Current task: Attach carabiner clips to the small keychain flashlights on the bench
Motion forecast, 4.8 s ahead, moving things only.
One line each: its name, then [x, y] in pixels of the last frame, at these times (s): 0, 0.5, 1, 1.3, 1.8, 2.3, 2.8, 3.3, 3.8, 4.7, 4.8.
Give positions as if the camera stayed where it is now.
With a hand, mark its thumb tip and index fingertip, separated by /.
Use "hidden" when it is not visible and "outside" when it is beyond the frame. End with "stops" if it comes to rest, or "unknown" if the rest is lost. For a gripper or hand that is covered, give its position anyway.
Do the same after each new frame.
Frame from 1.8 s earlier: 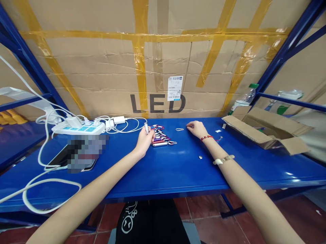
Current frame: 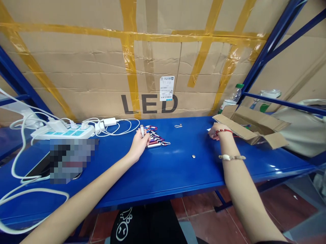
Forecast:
silver keychain flashlight: [142, 130] [145, 132] [147, 132] [146, 133] [151, 137] [161, 129] [189, 127] [188, 126] stops
left hand: [150, 134]/[146, 134] [152, 135]/[149, 136] [156, 135]/[151, 137] [155, 134]/[152, 136] [158, 139]/[159, 135] [162, 142]/[159, 139] [160, 141]/[158, 140] [161, 142]/[159, 141] stops

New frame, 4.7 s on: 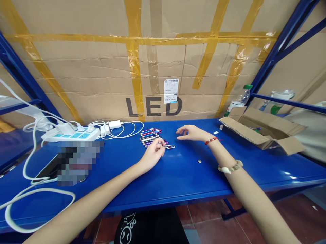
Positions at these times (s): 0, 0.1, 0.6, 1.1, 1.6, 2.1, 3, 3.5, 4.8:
right hand: [178, 139]/[176, 135] [181, 146]/[179, 142] [203, 165]/[194, 156] [200, 165]/[191, 154] [196, 162]/[192, 152] [201, 165]/[193, 153] [181, 143]/[181, 142] [183, 133]/[180, 130] [169, 149]/[169, 149]

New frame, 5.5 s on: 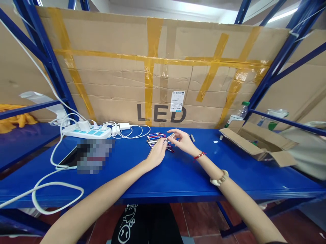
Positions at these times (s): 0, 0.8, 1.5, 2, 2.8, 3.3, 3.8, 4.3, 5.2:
silver carabiner clip: [170, 138] [166, 142] [168, 143] [168, 134] [182, 138] hidden hidden hidden hidden
left hand: [167, 142]/[169, 141] [162, 139]/[161, 147] [162, 140]/[161, 147] [168, 138]/[168, 141] [168, 138]/[166, 141] [166, 140]/[167, 140] [166, 141]/[169, 141] stops
right hand: [168, 138]/[166, 134] [165, 146]/[161, 145] [164, 145]/[163, 147] [170, 136]/[164, 134] [184, 136]/[180, 138] [171, 133]/[170, 136] [167, 135]/[167, 139] [171, 133]/[170, 136] [168, 137]/[164, 139]

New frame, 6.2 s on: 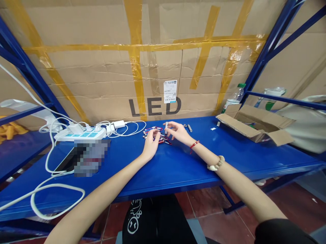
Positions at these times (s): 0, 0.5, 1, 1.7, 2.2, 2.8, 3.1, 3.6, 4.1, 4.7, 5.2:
silver keychain flashlight: [166, 127] hidden hidden hidden [187, 129] stops
red keychain flashlight: hidden hidden hidden hidden [161, 140] [162, 135] [162, 133] stops
left hand: [160, 133]/[161, 131] [159, 134]/[160, 133] [158, 135]/[160, 134] [162, 141]/[160, 140] [161, 142]/[160, 141] [161, 136]/[162, 136] [161, 134]/[161, 134] [162, 132]/[162, 133] [162, 132]/[161, 138] [159, 130]/[158, 142] [161, 131]/[159, 141]
right hand: [165, 129]/[163, 125] [183, 128]/[180, 126] [184, 126]/[180, 126] [183, 125]/[182, 125] [162, 142]/[166, 142] [164, 138]/[168, 139] [164, 136]/[165, 135] [164, 135]/[165, 134] [163, 133]/[163, 133] stops

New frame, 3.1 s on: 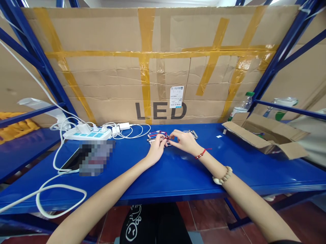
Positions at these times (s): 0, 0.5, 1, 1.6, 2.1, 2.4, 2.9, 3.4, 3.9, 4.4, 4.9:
left hand: [166, 139]/[166, 139] [167, 137]/[167, 138] [167, 137]/[166, 143] [164, 135]/[163, 146] [167, 136]/[164, 146] [166, 137]/[164, 144] [162, 136]/[163, 144] stops
right hand: [169, 140]/[170, 139] [169, 140]/[170, 139] [168, 137]/[168, 137] [168, 138]/[166, 137] [169, 138]/[165, 137] [168, 139]/[166, 139] [167, 141]/[164, 137] [166, 142]/[162, 139] [167, 145]/[162, 143] [165, 146]/[169, 151] [165, 143]/[166, 148]

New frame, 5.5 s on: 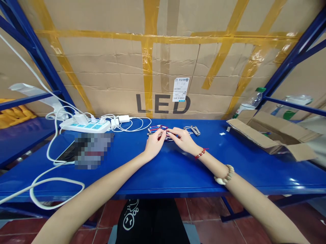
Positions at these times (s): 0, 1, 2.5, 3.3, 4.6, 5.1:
right hand: [168, 133]/[163, 134] [169, 132]/[164, 130] [169, 133]/[164, 129] [169, 138]/[167, 138] [174, 128]/[167, 126] [174, 128]/[167, 126]

